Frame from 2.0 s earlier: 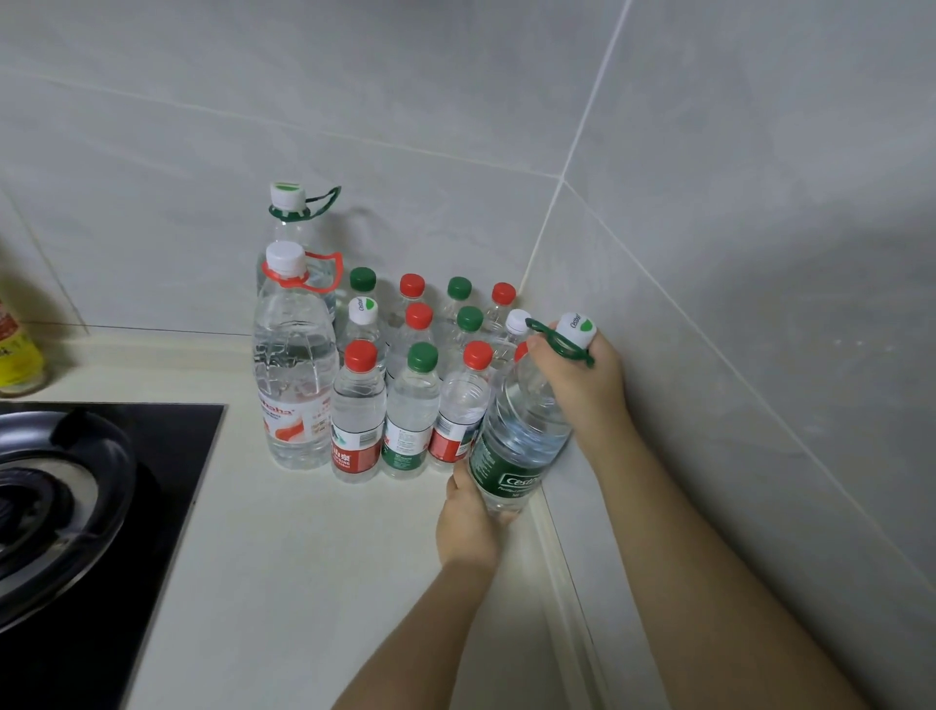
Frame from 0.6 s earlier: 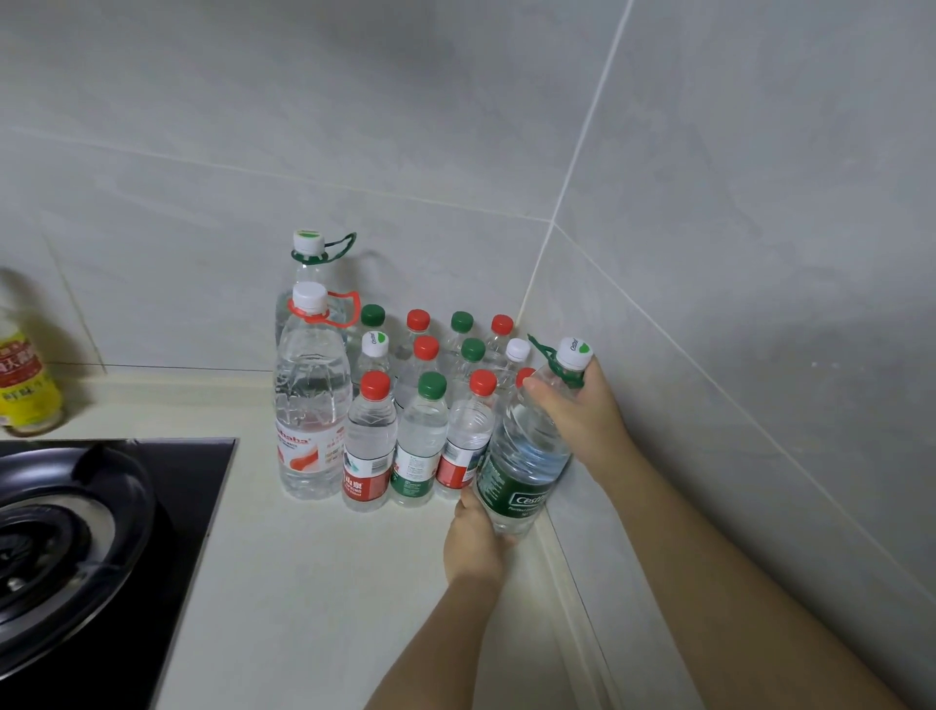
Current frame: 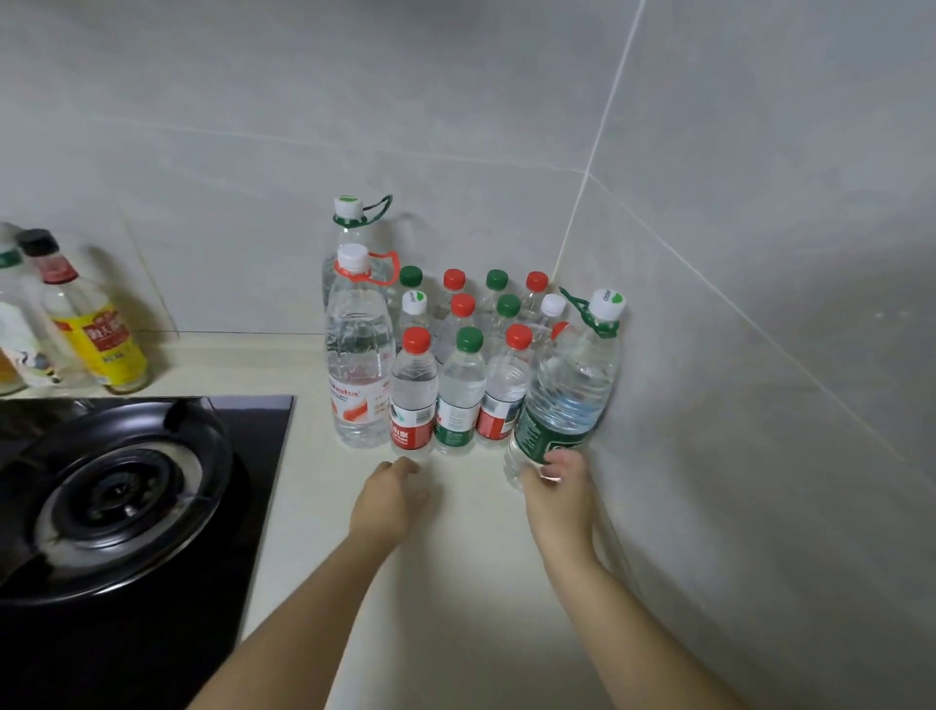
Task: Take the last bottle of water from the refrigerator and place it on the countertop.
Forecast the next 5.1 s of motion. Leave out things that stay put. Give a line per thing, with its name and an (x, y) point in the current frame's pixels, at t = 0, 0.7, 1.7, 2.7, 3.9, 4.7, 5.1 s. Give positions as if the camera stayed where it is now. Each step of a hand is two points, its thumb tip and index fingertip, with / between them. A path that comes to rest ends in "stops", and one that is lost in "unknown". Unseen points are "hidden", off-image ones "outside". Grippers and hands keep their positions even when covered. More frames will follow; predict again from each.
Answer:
left hand: (426, 487)/(413, 465) (394, 421)/(412, 435) (401, 405)/(417, 419) outside unknown
right hand: (518, 467)/(539, 459) (492, 402)/(484, 410) (500, 390)/(485, 395) outside unknown

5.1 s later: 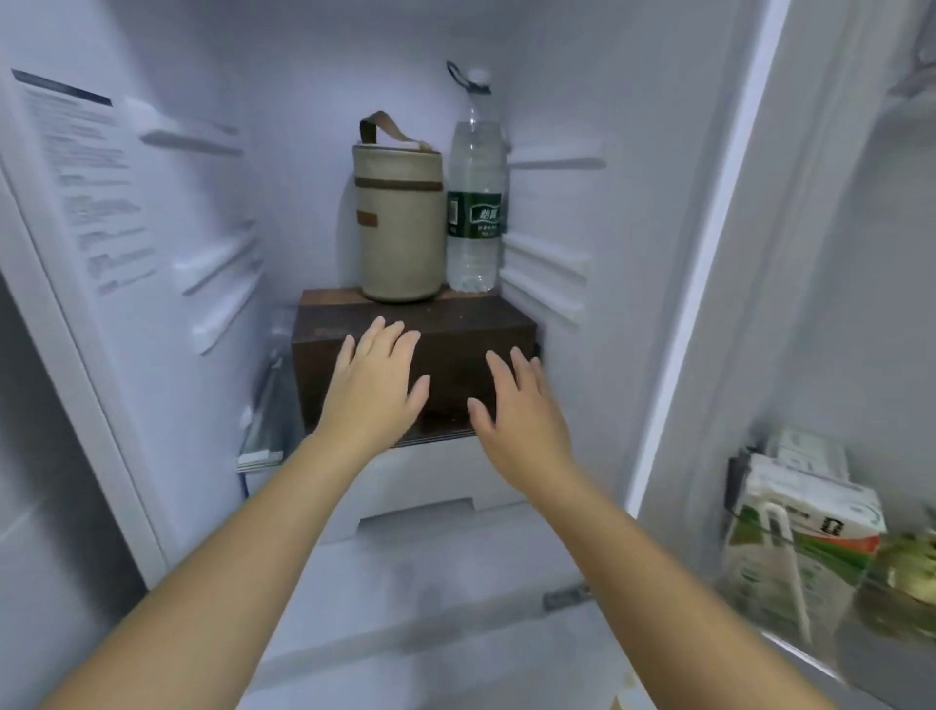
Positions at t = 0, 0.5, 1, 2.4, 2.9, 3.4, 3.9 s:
large water bottle with green label: (475, 190) (475, 190) (472, 200) (491, 193) (510, 190) (539, 212) (614, 277)
left hand: (424, 374)/(412, 329) (408, 301)/(393, 297) (415, 310)/(397, 296) (412, 304)/(398, 287) (511, 298)/(476, 237) (514, 303)/(482, 241) (548, 377)/(500, 291)
right hand: (474, 394)/(494, 347) (461, 269)/(480, 237) (471, 155)/(502, 135) (497, 65)/(503, 70) (519, 80)/(524, 90) (576, 113)/(582, 119) (736, 158)/(721, 156)

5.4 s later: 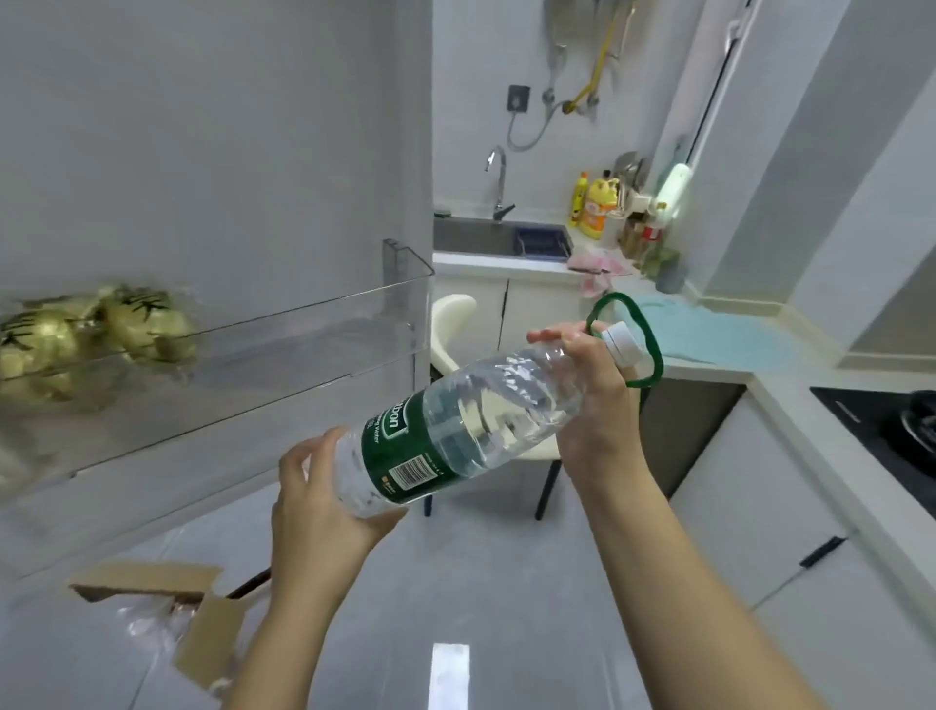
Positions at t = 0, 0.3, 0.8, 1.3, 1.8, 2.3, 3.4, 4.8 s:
large water bottle with green label: (475, 419) (598, 448) outside outside outside outside outside hidden
left hand: (406, 506)/(360, 432) (506, 511)/(474, 428) (783, 613)/(752, 501) outside outside outside outside outside
right hand: (550, 340)/(544, 341) (693, 392)/(683, 385) outside outside outside outside unknown

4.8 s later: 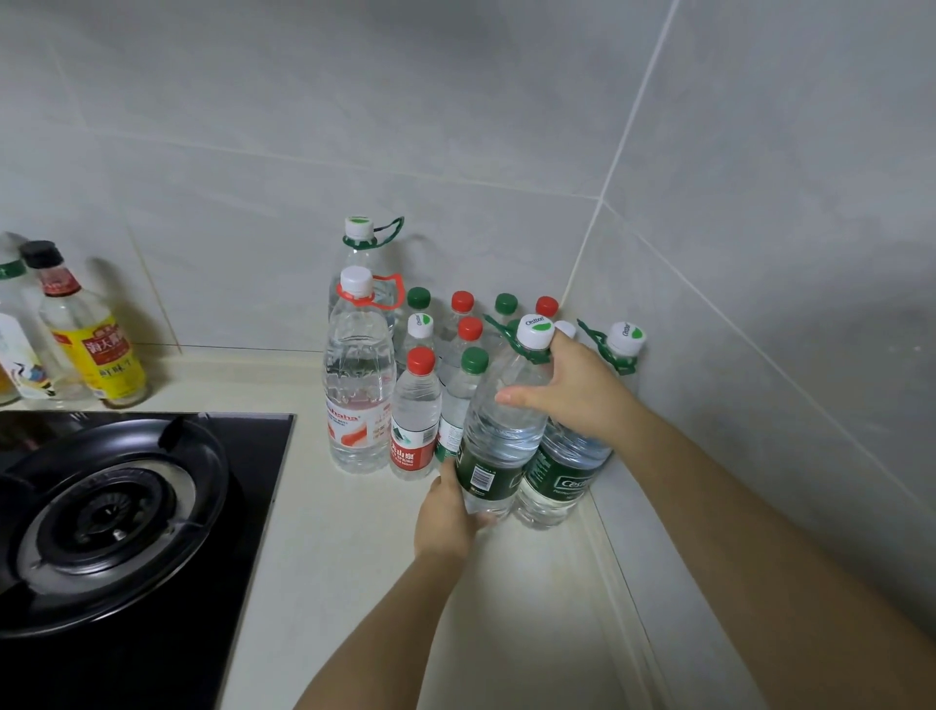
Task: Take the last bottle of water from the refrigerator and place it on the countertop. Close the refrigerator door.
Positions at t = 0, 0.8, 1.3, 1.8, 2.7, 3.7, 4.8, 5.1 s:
left hand: (500, 519)/(464, 461) (502, 519)/(456, 454) (438, 532)/(393, 455) (184, 645)/(135, 531) unknown
right hand: (496, 389)/(519, 334) (501, 400)/(525, 340) (505, 440)/(553, 355) (314, 599)/(341, 489) unknown

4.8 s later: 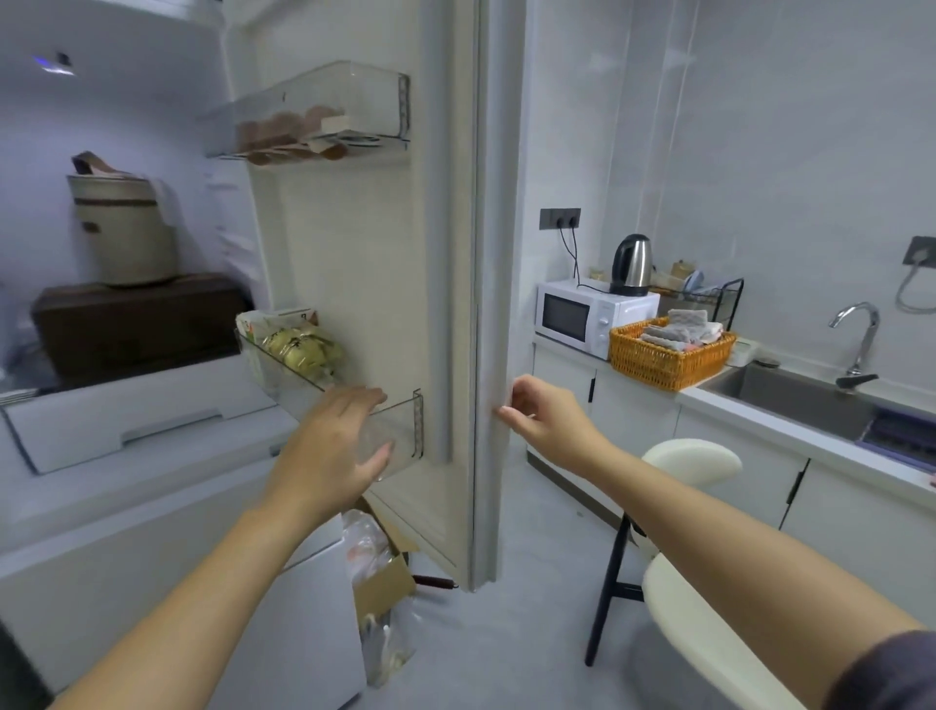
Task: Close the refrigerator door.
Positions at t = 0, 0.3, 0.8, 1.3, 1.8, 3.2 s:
white refrigerator door: (383, 278) (338, 279) (173, 262) (134, 238) (105, 229) (130, 228)
left hand: (389, 442)/(381, 395) (310, 401)/(284, 327) (163, 431)/(47, 292) (43, 379)/outside outside outside
right hand: (500, 411)/(505, 408) (404, 453)/(416, 443) (253, 381)/(194, 257) (223, 340)/(112, 251) (136, 345)/(17, 251) (83, 323)/outside

